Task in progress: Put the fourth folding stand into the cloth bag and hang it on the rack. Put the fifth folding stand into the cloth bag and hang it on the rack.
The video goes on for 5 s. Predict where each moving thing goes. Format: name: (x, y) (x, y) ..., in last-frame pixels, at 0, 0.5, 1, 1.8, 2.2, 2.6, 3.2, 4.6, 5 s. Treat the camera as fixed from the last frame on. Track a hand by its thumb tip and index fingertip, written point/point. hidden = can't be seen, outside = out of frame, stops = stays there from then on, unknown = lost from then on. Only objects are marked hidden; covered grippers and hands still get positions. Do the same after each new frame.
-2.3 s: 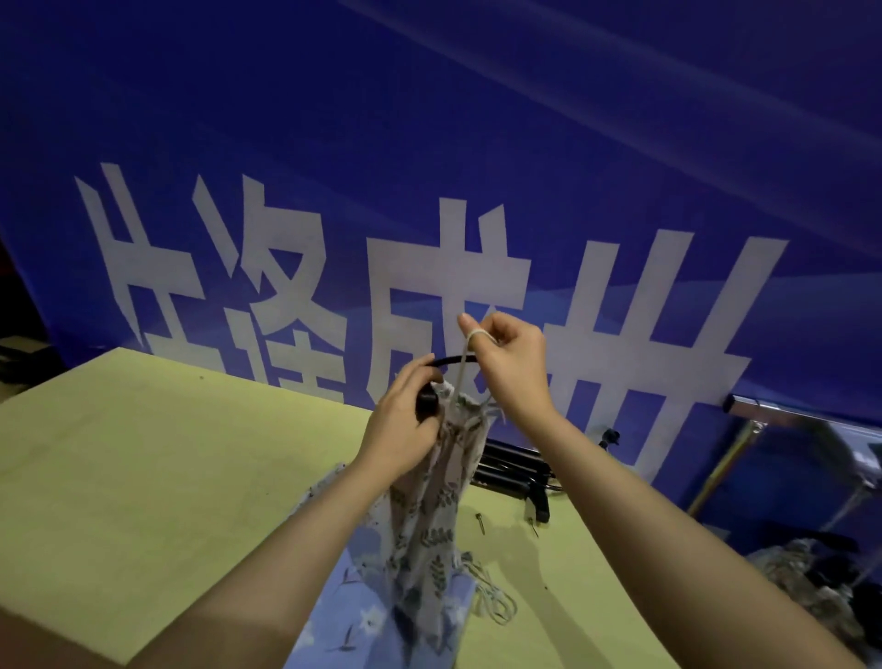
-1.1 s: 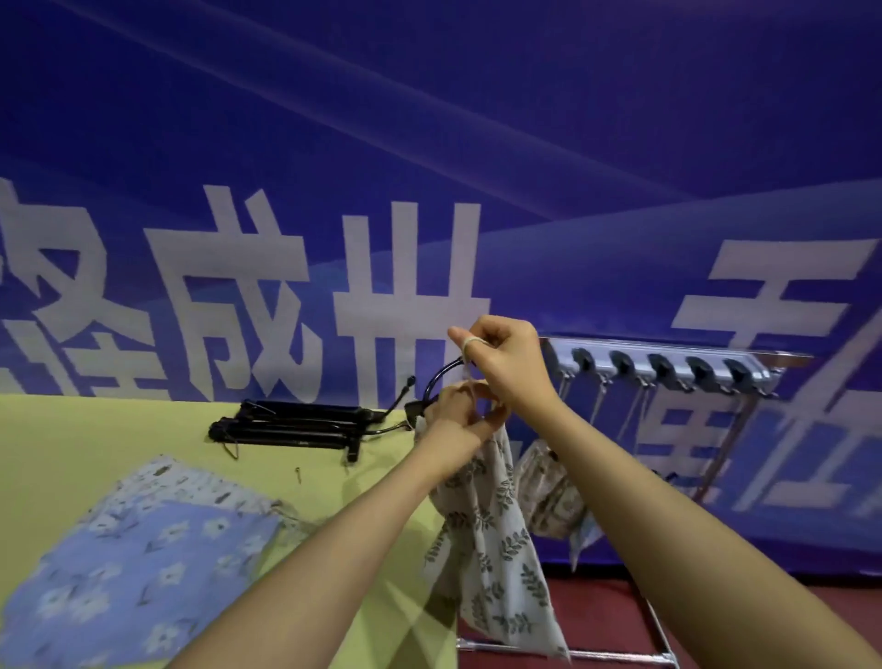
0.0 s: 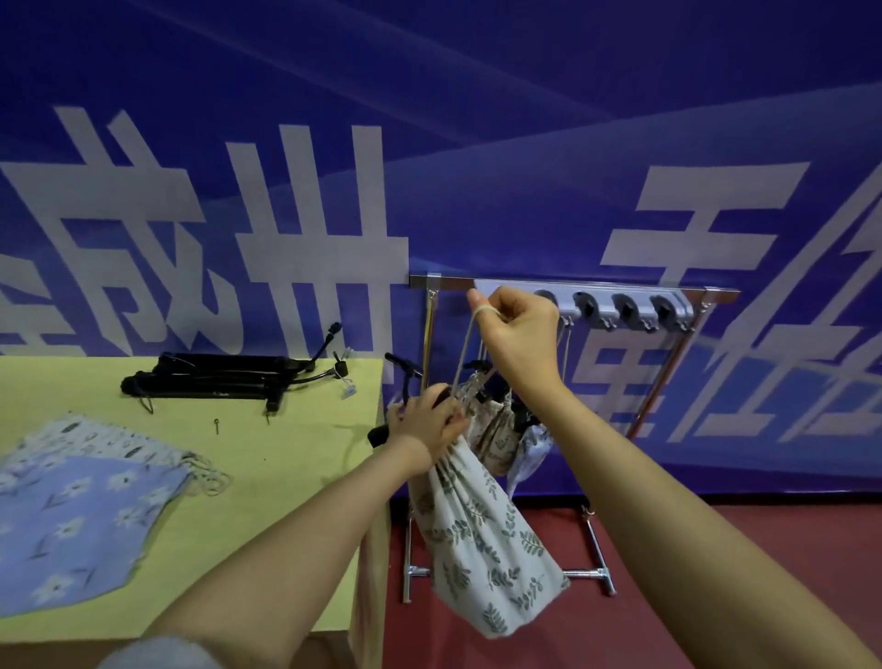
white leaf-print drawstring bag: (482, 545) (477, 487) (517, 500) (614, 438) (596, 419) (589, 439) (589, 439) hidden hidden
black hand pump (folding stand): (402, 425) (523, 402) (533, 432) (620, 415) (597, 393) (593, 413) (593, 413) hidden hidden
blue floral drawstring bag: (76, 531) (76, 531) (76, 531) (76, 531) (76, 531) (76, 531) (76, 531) (52, 542) (47, 545)
left hand: (463, 413)/(458, 414) (498, 399)/(509, 398) (545, 387)/(550, 382) (602, 339)/(611, 344) (594, 343)/(600, 348) (578, 357)/(586, 358) (436, 395)/(450, 396) (177, 488)/(162, 485) (156, 492)/(154, 485)
right hand: (474, 289)/(500, 327) (506, 334)/(534, 356) (558, 369)/(546, 371) (622, 321)/(625, 328) (613, 329)/(611, 338) (612, 350)/(608, 359) (489, 388)/(486, 397) (197, 466)/(176, 461) (176, 478)/(171, 481)

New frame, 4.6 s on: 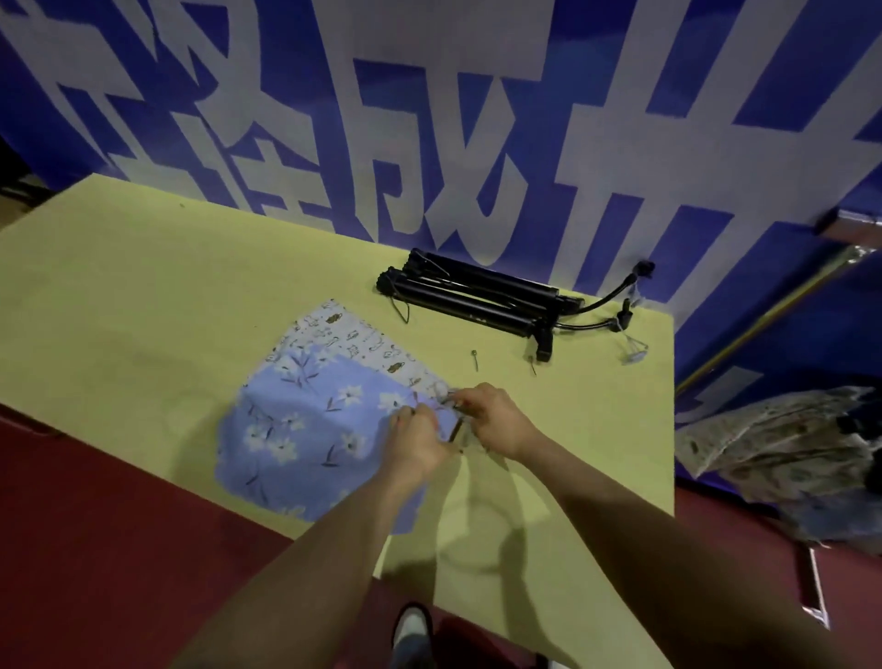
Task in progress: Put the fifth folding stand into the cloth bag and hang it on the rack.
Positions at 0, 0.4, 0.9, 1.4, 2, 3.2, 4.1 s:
blue floral drawstring bag: (328, 439) (307, 426) (282, 413) (288, 408) (300, 357) (288, 363) (360, 340)
small metal inflation needle: (475, 359) (475, 359) (475, 359) (475, 359) (475, 359) (390, 317) hidden
left hand: (455, 439)/(435, 426) (431, 434)/(426, 423) (410, 375)/(401, 374) (379, 384)/(405, 346) (406, 346)/(398, 267) (363, 323)/(363, 245) (396, 292)/(410, 259)
right hand: (475, 420)/(450, 402) (450, 424)/(442, 423) (423, 379)/(411, 380) (437, 368)/(418, 360) (491, 354)/(486, 356) (396, 317)/(396, 319) (472, 268)/(474, 255)

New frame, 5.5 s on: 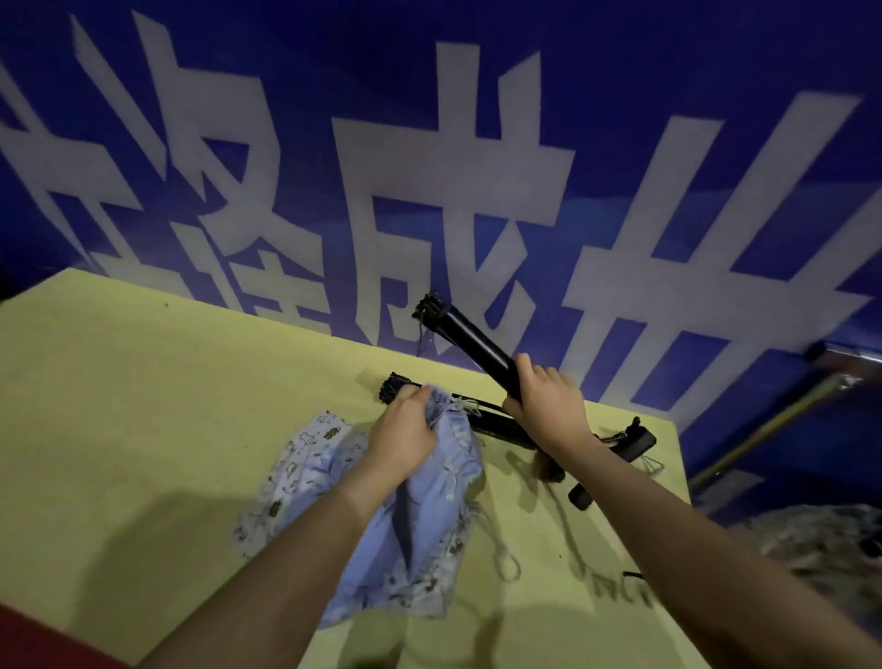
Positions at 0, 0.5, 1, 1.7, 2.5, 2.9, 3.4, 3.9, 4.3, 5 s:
blue floral drawstring bag: (413, 508) (390, 525) (366, 535) (389, 532) (401, 540) (394, 542) (391, 544) (404, 544) (416, 453) (388, 478)
black hand pump (folding stand): (507, 372) (534, 430) (505, 455) (502, 394) (442, 348) (437, 351) (454, 377) (458, 403) (472, 343) (437, 414)
left hand: (426, 425)/(425, 379) (421, 448)/(411, 370) (366, 444)/(378, 370) (447, 430)/(435, 416) (434, 438)/(419, 413) (434, 429)/(415, 398) (427, 437)/(417, 401) (408, 447)/(404, 420) (426, 324)/(425, 303) (382, 373)/(407, 333)
right hand: (511, 395)/(518, 367) (526, 452)/(527, 418) (513, 466)/(494, 424) (502, 424)/(488, 410) (457, 444)/(458, 446) (469, 426)/(468, 430) (458, 404)/(449, 365) (464, 389)/(469, 369) (443, 357)/(461, 333) (476, 417)/(458, 407)

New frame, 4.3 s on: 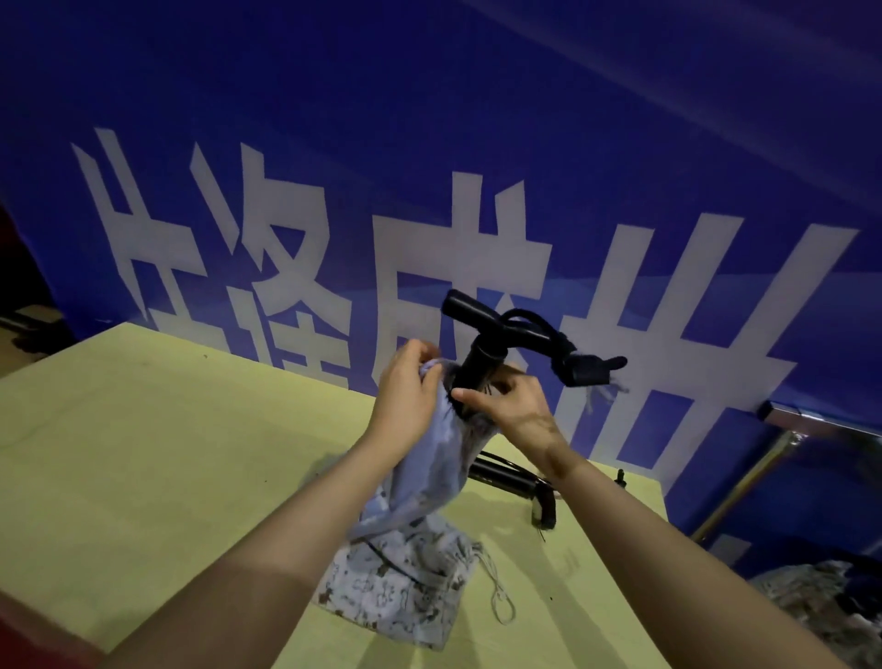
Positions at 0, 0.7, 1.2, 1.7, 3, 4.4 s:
blue floral drawstring bag: (425, 462) (401, 484) (405, 492) (418, 484) (458, 498) outside
black hand pump (folding stand): (471, 375) (443, 433) (454, 460) (450, 431) (508, 431) outside
left hand: (437, 359)/(437, 345) (401, 399)/(422, 368) (417, 410)/(441, 412) (410, 390)/(432, 380) (510, 381)/(506, 406) outside
right hand: (449, 385)/(463, 371) (474, 441)/(459, 431) (485, 373)/(459, 350) (463, 286)/(462, 337) (548, 244)/(534, 296) outside

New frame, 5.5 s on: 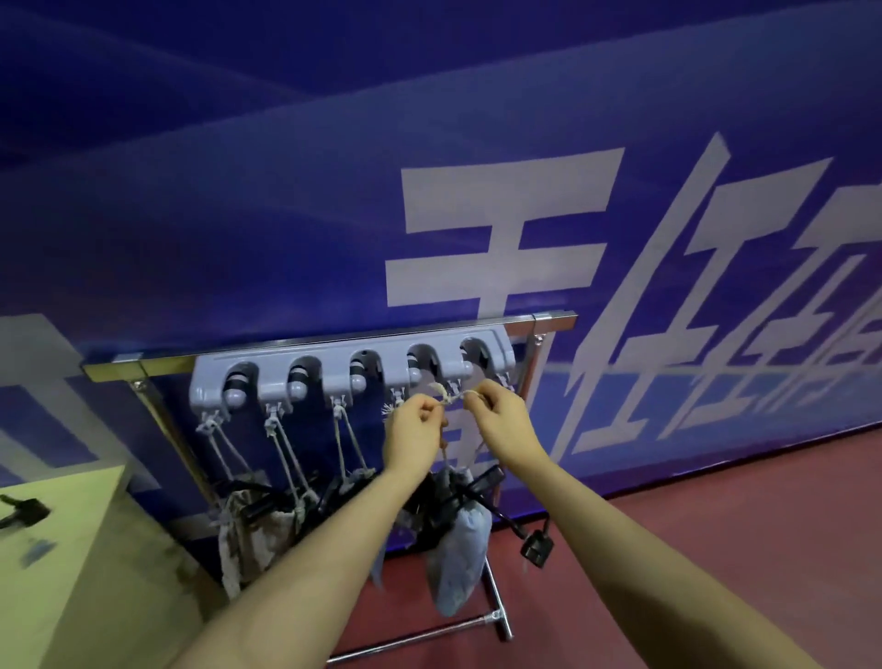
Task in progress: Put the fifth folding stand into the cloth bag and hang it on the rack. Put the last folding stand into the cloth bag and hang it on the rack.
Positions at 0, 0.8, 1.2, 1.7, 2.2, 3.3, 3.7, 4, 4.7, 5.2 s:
black hand pump (folding stand): (464, 497) (451, 513) (451, 513) (451, 513) hidden hidden hidden hidden hidden hidden
left hand: (436, 408)/(446, 416) (396, 452)/(404, 451) (221, 529)/(229, 537) outside outside outside outside outside outside outside
right hand: (469, 394)/(472, 412) (445, 439)/(444, 452) (289, 517)/(287, 530) outside outside outside outside outside outside outside

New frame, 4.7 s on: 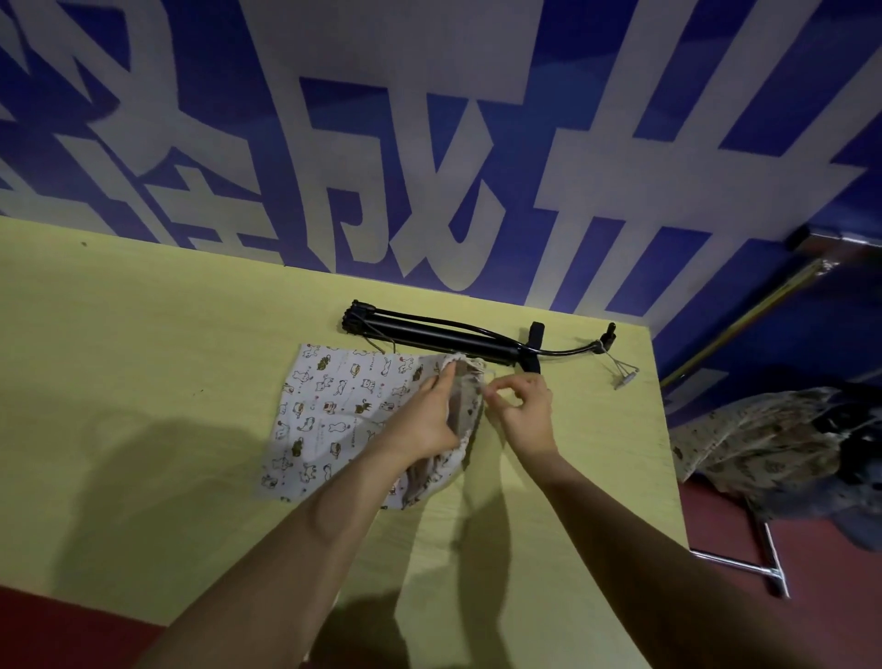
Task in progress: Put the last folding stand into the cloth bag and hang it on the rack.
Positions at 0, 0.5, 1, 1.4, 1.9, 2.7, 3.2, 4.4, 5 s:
white animal-print drawstring bag: (369, 421) (362, 419) (356, 431) (359, 428) (360, 424) (398, 393) (375, 382) (414, 427) (427, 432)
black hand pump (folding stand): (438, 337) (438, 337) (436, 335) (473, 350) (498, 375) (534, 345) (498, 368) (443, 277) (433, 311)
left hand: (453, 440)/(450, 352) (441, 402)/(427, 334) (420, 368)/(424, 342) (431, 372)/(437, 351) (431, 395)/(441, 378) (448, 359)/(430, 283) (409, 337)/(387, 270) (461, 334)/(439, 305) (453, 343)/(435, 314)
right hand: (479, 387)/(482, 389) (469, 371)/(470, 368) (470, 345)/(471, 321) (509, 364)/(508, 349) (518, 398)/(533, 383) (541, 398)/(546, 374) (537, 398)/(531, 372) (475, 338)/(471, 332) (537, 307)/(511, 313)

